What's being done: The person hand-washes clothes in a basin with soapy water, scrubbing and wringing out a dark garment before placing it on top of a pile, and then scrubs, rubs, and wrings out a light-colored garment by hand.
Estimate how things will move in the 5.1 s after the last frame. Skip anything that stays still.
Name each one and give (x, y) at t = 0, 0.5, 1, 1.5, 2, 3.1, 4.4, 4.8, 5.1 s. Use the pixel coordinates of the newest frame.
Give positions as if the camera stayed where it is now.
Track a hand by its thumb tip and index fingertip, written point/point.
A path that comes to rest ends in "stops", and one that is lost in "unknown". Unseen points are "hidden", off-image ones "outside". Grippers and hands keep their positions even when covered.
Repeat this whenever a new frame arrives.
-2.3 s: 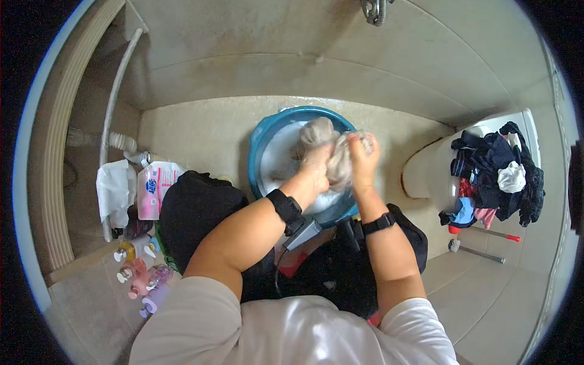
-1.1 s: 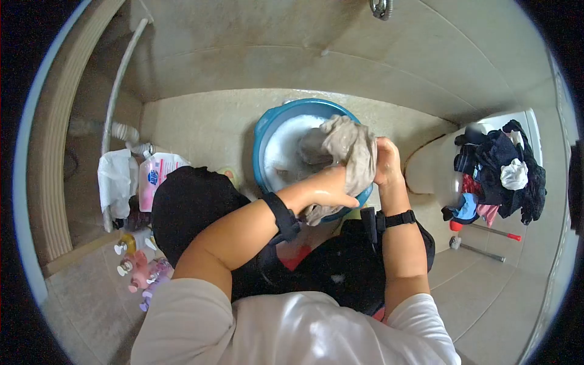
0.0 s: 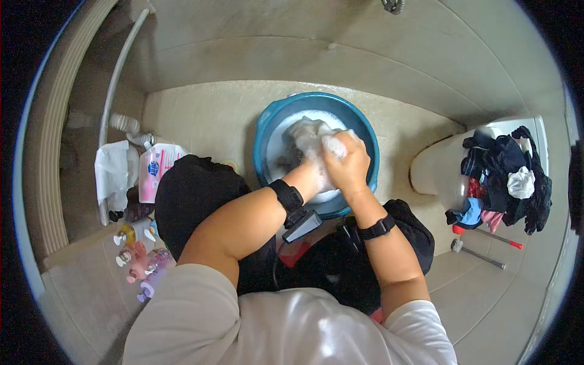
wet beige garment: (315, 144) (340, 151) (339, 160) (322, 140) (336, 153) (322, 145) (343, 166) (348, 162) (367, 149)
left hand: (341, 134)/(356, 142) (352, 178)/(352, 166) (322, 101)/(355, 124) (342, 127)/(353, 130) (355, 154)/(353, 155) (332, 117)/(347, 121) (348, 128)/(352, 125) (358, 132)/(364, 106) (347, 129)/(348, 121)
right hand: (325, 144)/(327, 136) (372, 120)/(334, 129) (329, 185)/(332, 150) (329, 153)/(333, 132) (364, 125)/(350, 134) (326, 150)/(329, 122) (367, 118)/(358, 130) (363, 134)/(365, 123) (408, 139)/(408, 119)

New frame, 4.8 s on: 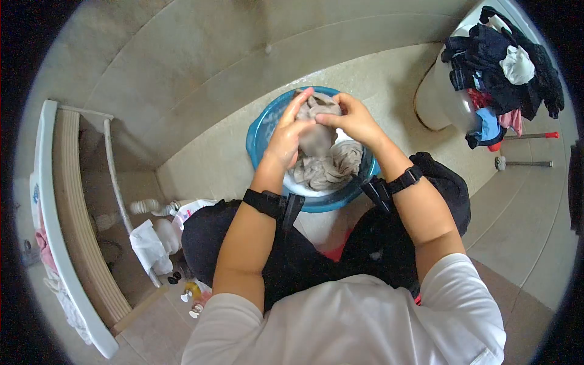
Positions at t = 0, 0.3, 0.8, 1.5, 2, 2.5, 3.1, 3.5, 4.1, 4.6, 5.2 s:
wet beige garment: (321, 146) (329, 126) (327, 126) (333, 139) (326, 134) (322, 140) (330, 132) (318, 135) (330, 147) (328, 152) (313, 156)
left hand: (309, 116)/(305, 89) (300, 119)/(301, 110) (246, 105)/(254, 108) (313, 145)/(310, 114) (291, 124)/(296, 111) (299, 142)/(295, 104) (307, 131)/(308, 117) (267, 115)/(268, 100) (302, 117)/(318, 119) (303, 124)/(316, 129) (271, 117)/(291, 124)
right hand: (319, 114)/(322, 101) (360, 93)/(351, 73) (366, 80)/(355, 76) (346, 113)/(332, 102) (354, 99)/(351, 91) (370, 110)/(366, 97) (372, 90)/(356, 70) (353, 97)/(350, 95) (298, 123)/(307, 132) (289, 132)/(301, 144) (327, 117)/(331, 121)

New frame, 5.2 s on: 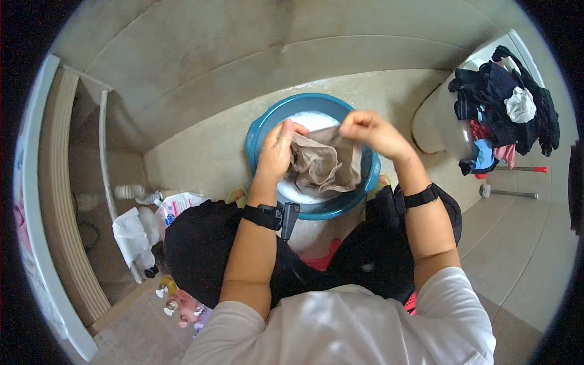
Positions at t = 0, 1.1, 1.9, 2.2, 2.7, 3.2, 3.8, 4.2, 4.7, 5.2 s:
wet beige garment: (324, 164) (322, 150) (335, 186) (334, 187) (312, 153) (325, 147) (341, 145) (339, 147) (336, 164) (341, 150)
left hand: (287, 118)/(304, 128) (284, 114)/(291, 109) (316, 128)/(330, 129) (323, 136)/(336, 140) (282, 109)/(296, 110) (287, 111)/(290, 114) (287, 118)/(304, 116) (308, 126)/(321, 131) (324, 129)/(334, 131) (299, 125)/(311, 133)
right hand: (344, 127)/(346, 132) (355, 115)/(351, 109) (312, 123)/(317, 140) (316, 125)/(322, 139) (313, 169)/(335, 134) (358, 124)/(349, 122) (304, 132)/(312, 129) (301, 133)/(309, 143) (324, 117)/(327, 133) (298, 140)/(307, 151)

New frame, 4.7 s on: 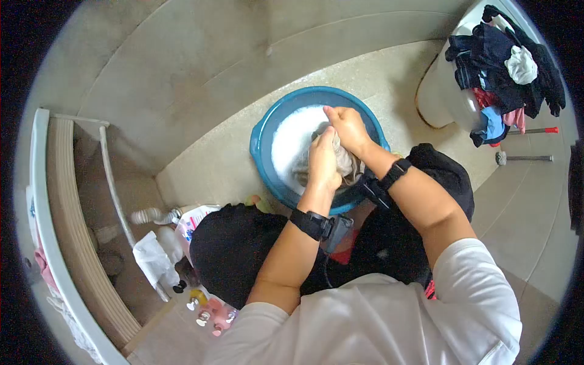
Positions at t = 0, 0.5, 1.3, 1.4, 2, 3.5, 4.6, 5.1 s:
wet beige garment: (341, 157) (344, 142) (325, 166) (340, 167) (340, 173) (316, 143) (282, 158) (305, 155)
left hand: (323, 124)/(334, 123) (297, 124)/(311, 129) (295, 105)/(294, 113) (327, 126)/(309, 117) (296, 147)/(308, 135) (260, 106)/(252, 100) (202, 126)/(213, 118) (235, 135)/(240, 127)
right hand: (320, 112)/(327, 126) (295, 141)/(308, 149) (322, 146)/(328, 123) (344, 129)/(345, 115) (383, 135)/(358, 121) (372, 98)/(362, 89) (355, 171)/(353, 170) (337, 122)/(337, 116)

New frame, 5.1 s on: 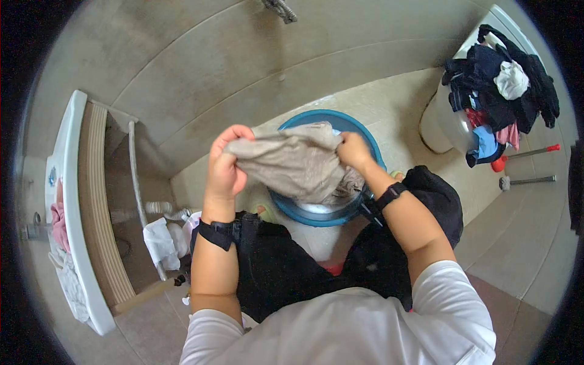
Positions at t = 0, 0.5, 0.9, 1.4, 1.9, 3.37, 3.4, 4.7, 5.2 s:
wet beige garment: (301, 164) (322, 144) (332, 153) (333, 144) (315, 142) (317, 152) (316, 151) (328, 173) (331, 173)
left hand: (243, 139)/(248, 133) (247, 134)/(254, 126) (281, 147)/(304, 126) (311, 146)/(310, 128) (279, 124)/(296, 132) (280, 127)/(294, 122) (278, 126)/(294, 120) (298, 133)/(315, 137) (309, 143)/(322, 143)
right hand: (335, 141)/(336, 136) (384, 121)/(388, 113) (370, 96)/(365, 99) (350, 98)/(347, 93) (281, 152)/(294, 143) (332, 126)/(325, 113) (331, 122)/(322, 109) (305, 129)/(313, 137) (306, 140)/(313, 147)

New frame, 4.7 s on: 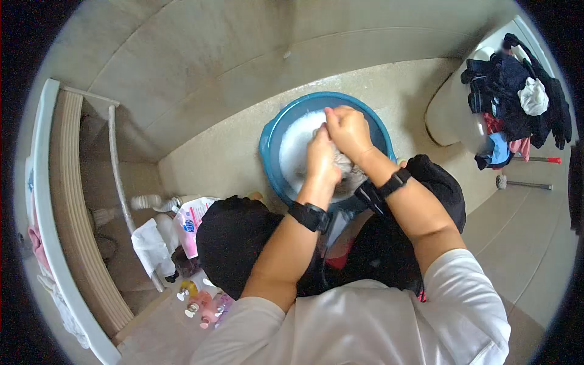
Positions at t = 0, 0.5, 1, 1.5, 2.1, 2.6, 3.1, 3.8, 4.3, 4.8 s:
wet beige garment: (345, 169) (348, 169) (337, 152) (348, 145) (349, 154) (325, 163) (326, 175) (340, 161) (327, 179) (299, 163)
left hand: (312, 120)/(331, 126) (324, 133)/(339, 133) (309, 119)/(317, 113) (301, 119)/(316, 124) (310, 133)/(326, 134) (309, 159)/(297, 150) (307, 162)/(304, 166) (333, 158)/(323, 142) (307, 148)/(327, 146) (313, 150)/(325, 148)
right hand: (322, 116)/(329, 126) (323, 130)/(328, 138) (352, 119)/(352, 119) (301, 137)/(314, 136) (317, 141)/(320, 145) (335, 149)/(341, 141) (335, 150)/(337, 152) (363, 137)/(347, 129) (330, 161)/(330, 149) (294, 156)/(307, 158)

